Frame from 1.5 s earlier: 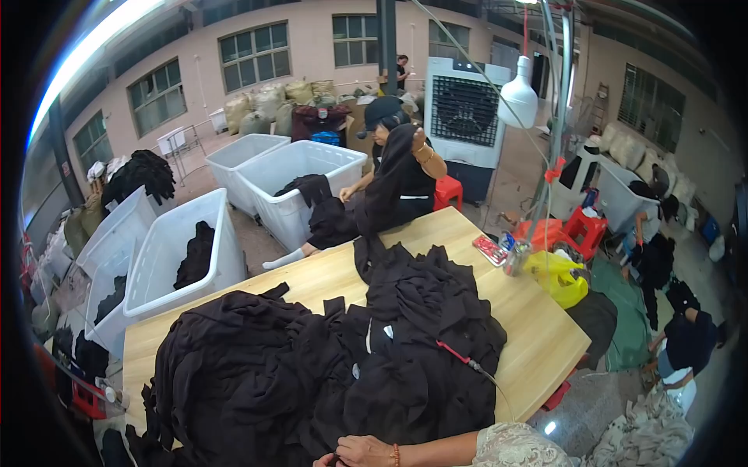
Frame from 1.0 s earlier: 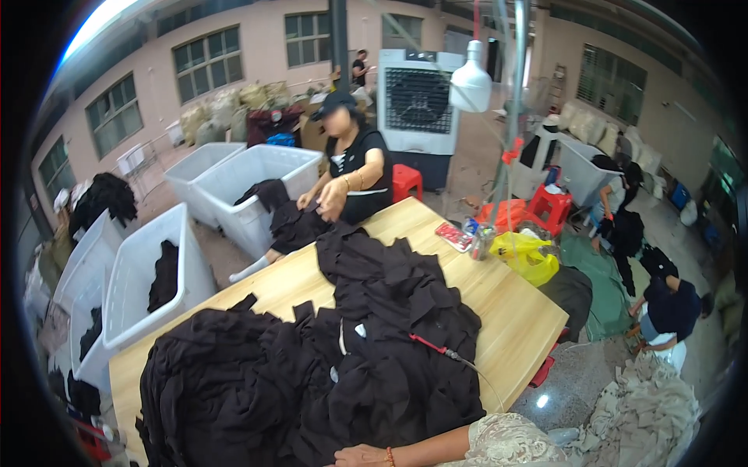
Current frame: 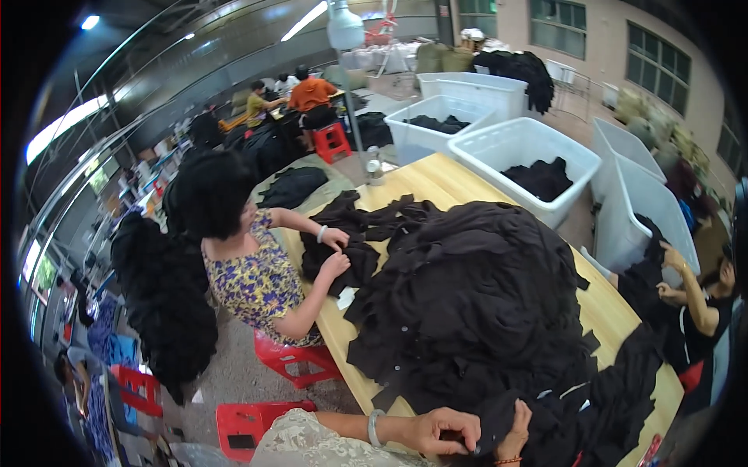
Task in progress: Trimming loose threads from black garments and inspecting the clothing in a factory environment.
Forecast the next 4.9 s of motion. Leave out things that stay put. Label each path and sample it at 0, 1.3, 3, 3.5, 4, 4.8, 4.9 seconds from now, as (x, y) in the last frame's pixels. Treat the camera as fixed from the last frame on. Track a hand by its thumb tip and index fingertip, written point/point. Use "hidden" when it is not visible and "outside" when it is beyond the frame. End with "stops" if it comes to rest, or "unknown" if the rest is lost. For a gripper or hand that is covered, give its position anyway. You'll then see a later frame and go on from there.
black buttoned garment: (514, 403) (491, 399) (494, 401) (535, 395) (559, 178) hidden hidden
black buttoned garment: hidden hidden hidden hidden (508, 375) (516, 446) (513, 450)
left hand: (462, 449)/(468, 447) (459, 439)/(468, 407) (523, 409)/(519, 418) (509, 378)/(514, 386) (481, 313)/(490, 279) (434, 433)/(436, 430) (427, 420)/(431, 414)
right hand: (501, 421)/(516, 401) (487, 410)/(488, 391) (488, 414)/(472, 414) (532, 423)/(523, 429) (501, 399)/(522, 381) (545, 445)/(543, 455) (559, 451)/(561, 461)

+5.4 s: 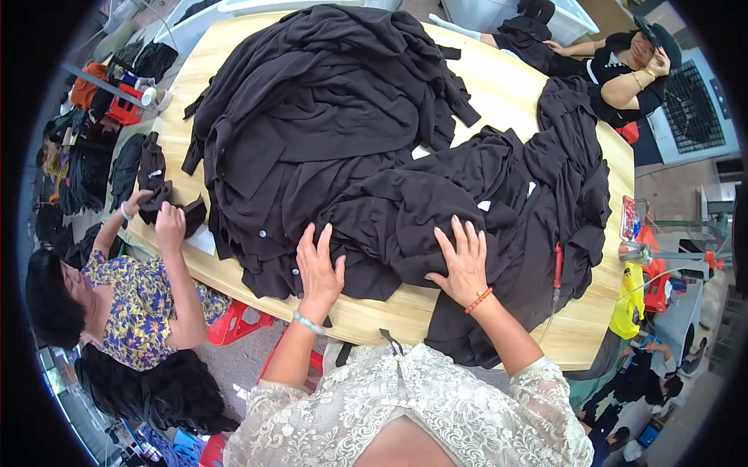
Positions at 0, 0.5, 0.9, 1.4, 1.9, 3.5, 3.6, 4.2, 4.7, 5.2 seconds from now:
black buttoned garment: (415, 216) (441, 259) (428, 219) (434, 209) (453, 206) (438, 218) (436, 218) (454, 224) (480, 224) (464, 222)
left hand: (339, 256)/(327, 226) (262, 251)/(264, 245) (306, 241)/(307, 229) (344, 262)/(346, 245) (358, 260)/(358, 258) (386, 277)/(391, 264) (386, 276)/(390, 266) (392, 269)/(392, 265) (371, 273)/(368, 269) (360, 280)/(362, 273)
right hand: (434, 273)/(440, 229) (541, 228)/(533, 228) (440, 221)/(442, 215) (357, 257)/(357, 253) (367, 268)/(368, 265) (391, 255)/(388, 249) (390, 255)/(389, 251) (405, 265)/(404, 264) (383, 281)/(386, 273) (376, 284)/(374, 270)

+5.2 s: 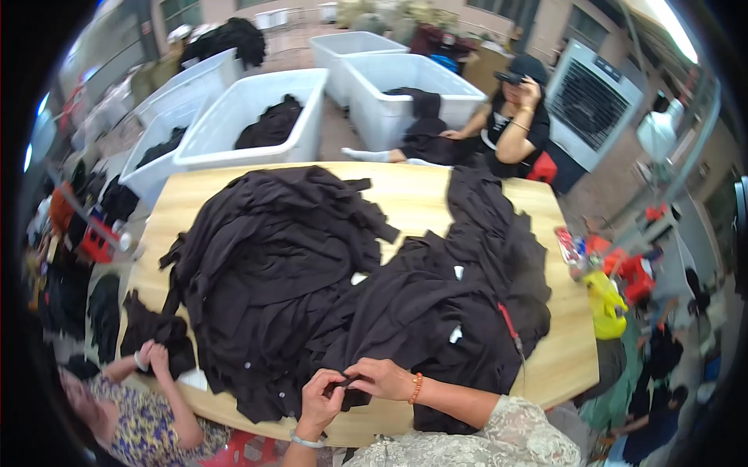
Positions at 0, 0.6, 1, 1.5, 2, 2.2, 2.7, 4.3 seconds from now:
black buttoned garment: (415, 321) (386, 331) (381, 337) (373, 325) (375, 321) (380, 326) (389, 327) (368, 324)
left hand: (341, 387)/(341, 381) (370, 386)/(369, 381) (370, 382)/(363, 378) (363, 371)/(359, 366) (368, 375)/(366, 367) (373, 376)/(371, 369) (362, 379)/(362, 374) (363, 367)/(358, 364)
right hand: (354, 387)/(350, 377) (378, 383)/(378, 379) (372, 378)/(373, 377) (362, 366)/(364, 365) (364, 368)/(362, 364) (372, 371)/(370, 367) (387, 363)/(384, 360) (357, 365)/(362, 363)

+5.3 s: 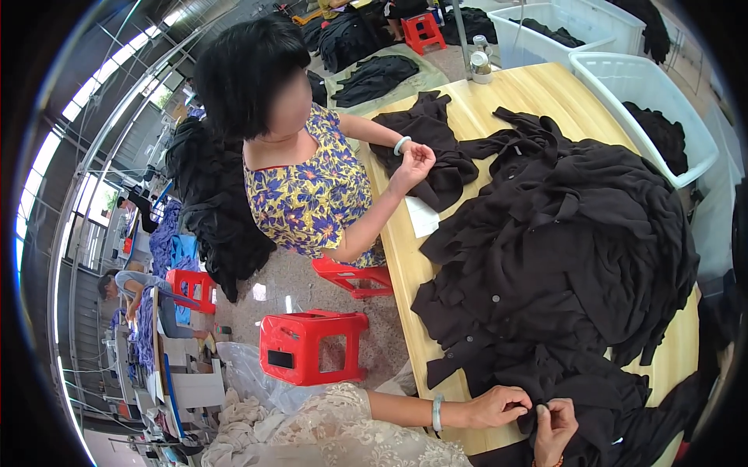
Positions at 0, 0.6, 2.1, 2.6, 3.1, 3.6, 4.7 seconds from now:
black buttoned garment: (579, 403) (575, 406) (583, 428) (581, 440) (578, 427) (574, 432) hidden
left hand: (522, 415)/(525, 409) (524, 416)/(524, 412) (503, 417)/(510, 417) (496, 407)/(499, 405) (498, 409)/(508, 409) (512, 410)/(515, 403) (676, 317)/(698, 280)
right hand: (544, 408)/(549, 407) (540, 416)/(541, 415) (508, 431)/(516, 426) (503, 423)/(509, 424) (501, 427)/(508, 428) (510, 431)/(524, 429) (573, 408)/(596, 394)

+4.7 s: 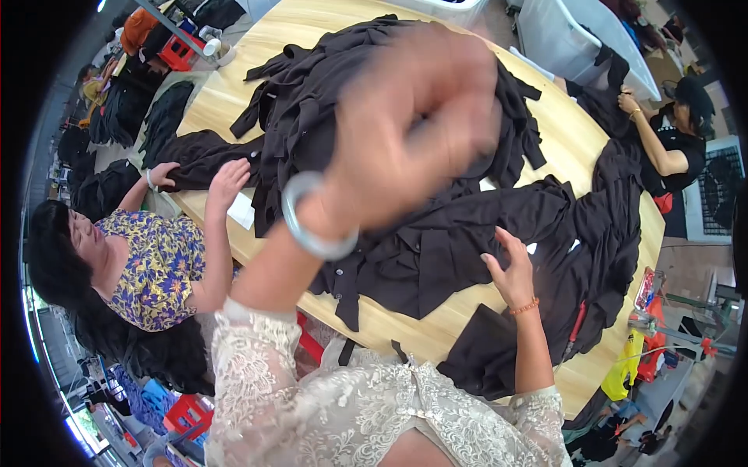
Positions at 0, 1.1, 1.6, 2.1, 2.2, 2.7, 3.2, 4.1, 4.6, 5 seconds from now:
black buttoned garment: (456, 245) (449, 259) (470, 270) (467, 263) (472, 268) (447, 253) (444, 262) (459, 255) (464, 257) (485, 255)
left hand: (473, 121)/(475, 65) (356, 270)/(358, 259) (400, 304)/(390, 286) (391, 286)/(389, 280) (396, 280)/(395, 275) (420, 291)/(413, 269) (420, 299)/(423, 294) (419, 296)/(419, 293) (420, 298)/(421, 290) (406, 301)/(417, 293)
right hand: (489, 257)/(502, 230) (458, 266)/(458, 255) (407, 287)/(400, 282) (402, 287)/(407, 284) (404, 287)/(410, 286) (405, 246)/(407, 252) (439, 245)/(439, 247) (435, 287)/(432, 283) (434, 305)/(436, 294) (427, 308)/(429, 301)

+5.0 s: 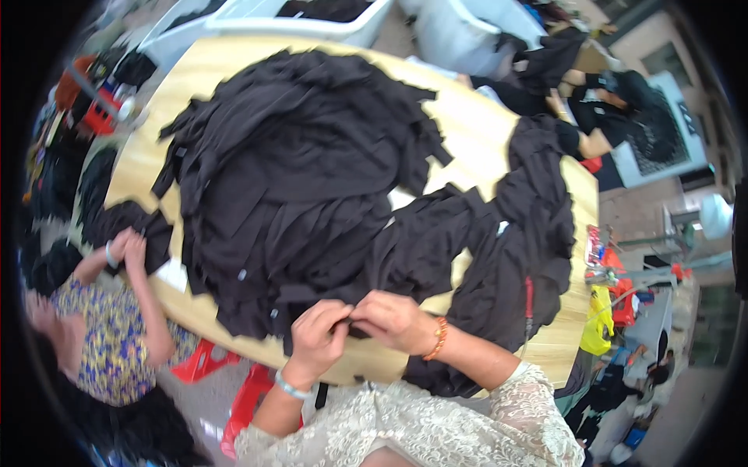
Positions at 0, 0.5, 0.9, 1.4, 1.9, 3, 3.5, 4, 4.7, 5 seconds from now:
black buttoned garment: (403, 257) (402, 260) (394, 269) (395, 266) (394, 265) (395, 268) (380, 271) (379, 272) (386, 270) (396, 273)
left hand: (340, 321)/(346, 310) (332, 321)/(332, 315) (361, 308)/(358, 305) (352, 311)/(347, 305) (350, 313)/(344, 305) (384, 318)/(379, 307) (353, 333)/(356, 326) (358, 318)/(360, 313) (360, 319)/(361, 314) (365, 326)/(365, 323)
right hand: (360, 323)/(359, 315) (349, 317)/(348, 310) (375, 301)/(370, 299) (386, 292)/(380, 286) (359, 312)/(357, 306) (393, 287)/(388, 284) (365, 317)/(369, 312) (374, 319)/(369, 314) (375, 317)/(370, 307) (380, 324)/(376, 318)

